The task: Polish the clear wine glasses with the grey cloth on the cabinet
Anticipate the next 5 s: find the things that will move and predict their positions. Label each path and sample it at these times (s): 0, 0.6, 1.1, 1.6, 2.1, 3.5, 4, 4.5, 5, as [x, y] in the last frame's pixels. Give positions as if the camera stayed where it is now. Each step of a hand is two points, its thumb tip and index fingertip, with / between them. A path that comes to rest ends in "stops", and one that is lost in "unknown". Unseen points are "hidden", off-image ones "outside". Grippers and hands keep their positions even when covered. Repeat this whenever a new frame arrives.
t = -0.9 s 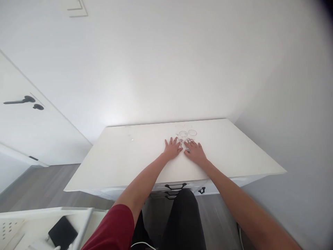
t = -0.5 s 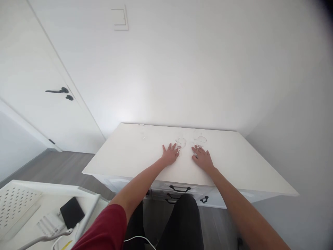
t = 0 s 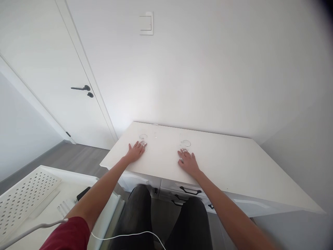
clear wine glass: [185, 146] [152, 142] [150, 140] [148, 140] [152, 146] [152, 132] stops
grey cloth: hidden hidden hidden hidden hidden [188, 135] [191, 131] [181, 129] [182, 133]
left hand: [144, 149]/[147, 144] [138, 146]/[144, 142] [137, 146]/[144, 142] [138, 148]/[140, 143] [133, 153]/[133, 147] [179, 137]/[178, 130] [178, 137]/[178, 131] [176, 136]/[177, 130] [181, 137]/[180, 131]
right hand: [181, 160]/[178, 152] [148, 154]/[149, 147] [144, 152]/[146, 145] [145, 153]/[145, 147] [150, 157]/[147, 154] [189, 130]/[189, 130] [192, 130]/[192, 133] [179, 134]/[181, 128] [182, 133]/[183, 129]

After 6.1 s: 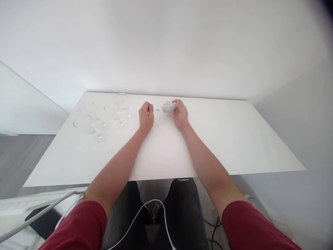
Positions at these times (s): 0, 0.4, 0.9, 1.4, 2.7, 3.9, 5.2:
clear wine glass: [165, 108] [167, 107] [164, 101] [165, 104] [168, 104] [165, 103] [153, 104]
grey cloth: [169, 107] [171, 106] [181, 101] [174, 101] [174, 101] [168, 102] [173, 103]
left hand: [150, 104]/[149, 111] [155, 108]/[153, 113] [159, 109]/[158, 113] [161, 109]/[160, 114] [166, 109]/[162, 119] [164, 107]/[162, 116] [145, 98]/[151, 97]
right hand: [177, 100]/[172, 102] [177, 100]/[177, 101] [190, 98]/[189, 102] [178, 101]/[178, 94] [190, 95]/[172, 95] [172, 102]/[162, 102] [169, 103]/[168, 101]

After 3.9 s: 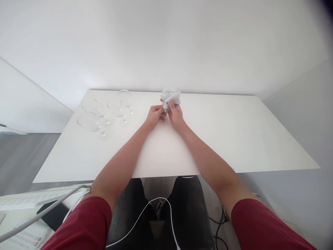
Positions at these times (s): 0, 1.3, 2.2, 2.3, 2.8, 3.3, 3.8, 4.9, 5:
clear wine glass: [168, 100] [156, 101] [156, 100] [154, 98] [161, 100] [153, 99] [156, 101] [151, 99] [151, 99]
grey cloth: [171, 99] [176, 100] [167, 109] [173, 104] [175, 106] [177, 103] [170, 113] [170, 107] [178, 103]
left hand: [168, 104]/[165, 113] [148, 94]/[154, 93] [148, 93]/[157, 91] [146, 92]/[153, 90] [158, 97]/[157, 91] [144, 92]/[150, 90] [152, 93]/[158, 93] [144, 93]/[148, 91] [144, 94]/[147, 91]
right hand: [176, 99]/[165, 99] [172, 100]/[171, 98] [167, 103]/[165, 108] [178, 97]/[172, 100] [170, 99]/[170, 104] [183, 94]/[174, 95] [172, 100]/[170, 97] [178, 99]/[176, 100] [190, 96]/[185, 98]

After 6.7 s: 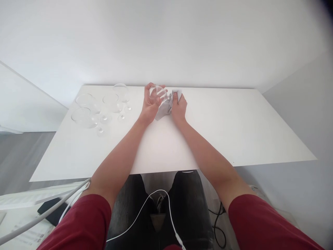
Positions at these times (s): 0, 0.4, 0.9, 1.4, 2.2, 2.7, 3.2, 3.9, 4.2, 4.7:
clear wine glass: [160, 94] [161, 96] [155, 94] [150, 92] [156, 93] [161, 96] [200, 93] stops
grey cloth: [168, 105] [181, 95] [161, 105] [175, 98] [175, 102] [168, 106] [193, 100] [193, 103] [194, 106] [162, 109]
left hand: [161, 99]/[156, 87] [161, 97]/[160, 88] [150, 91]/[155, 87] [147, 90]/[147, 84] [153, 94]/[151, 84] [166, 104]/[162, 83] [166, 99]/[155, 110] [168, 101]/[155, 111] [167, 101]/[155, 111] unknown
right hand: [176, 92]/[174, 98] [181, 91]/[174, 92] [157, 105]/[160, 106] [182, 88]/[175, 91] [170, 95]/[170, 99] [165, 107]/[162, 106] [193, 103]/[191, 102] [191, 104]/[197, 101] [190, 106]/[198, 102] [162, 109]/[161, 106]

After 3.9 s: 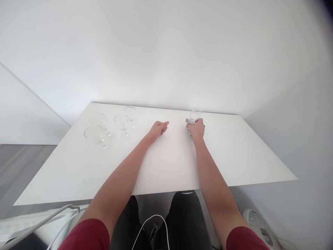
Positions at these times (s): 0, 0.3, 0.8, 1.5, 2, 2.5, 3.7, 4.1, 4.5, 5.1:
clear wine glass: [131, 115] [131, 115] [131, 115] [159, 113] [153, 116] [152, 113] [163, 113] [165, 113] [169, 118] [174, 114]
grey cloth: [190, 124] [191, 127] [166, 129] [164, 124] [163, 123] [158, 117] [166, 120] [167, 119] [173, 121] [178, 113]
right hand: [189, 125]/[194, 122] [188, 126]/[194, 123] [165, 129]/[165, 126] [164, 121]/[161, 119] [167, 119]/[168, 114] [162, 120]/[159, 114] [165, 120]/[163, 117] [169, 118]/[166, 119] [179, 113]/[176, 118] [188, 114]/[185, 115]

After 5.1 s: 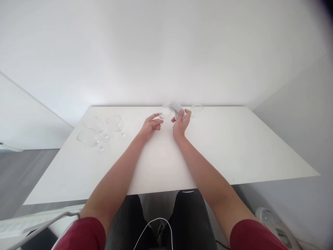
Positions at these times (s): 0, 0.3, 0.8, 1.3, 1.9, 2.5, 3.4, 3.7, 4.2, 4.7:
clear wine glass: [168, 111] [160, 112] [156, 112] [144, 107] [160, 112] [167, 114] [166, 115] stops
grey cloth: [174, 110] [165, 114] [163, 116] [158, 124] [166, 118] [171, 117] [168, 120] [166, 122] [166, 121] [164, 123]
left hand: [162, 120]/[162, 114] [158, 117]/[158, 110] [159, 116]/[153, 111] [150, 113]/[145, 108] [160, 116]/[158, 113] [165, 120]/[163, 125] [166, 124]/[163, 125] stops
right hand: [184, 110]/[181, 112] [174, 111]/[171, 115] [166, 115]/[167, 114] [164, 116]/[164, 120] [170, 112]/[170, 111] [177, 110]/[169, 108] [174, 108]/[166, 111] [169, 112]/[163, 111] [171, 109]/[164, 113] [159, 118]/[160, 116]

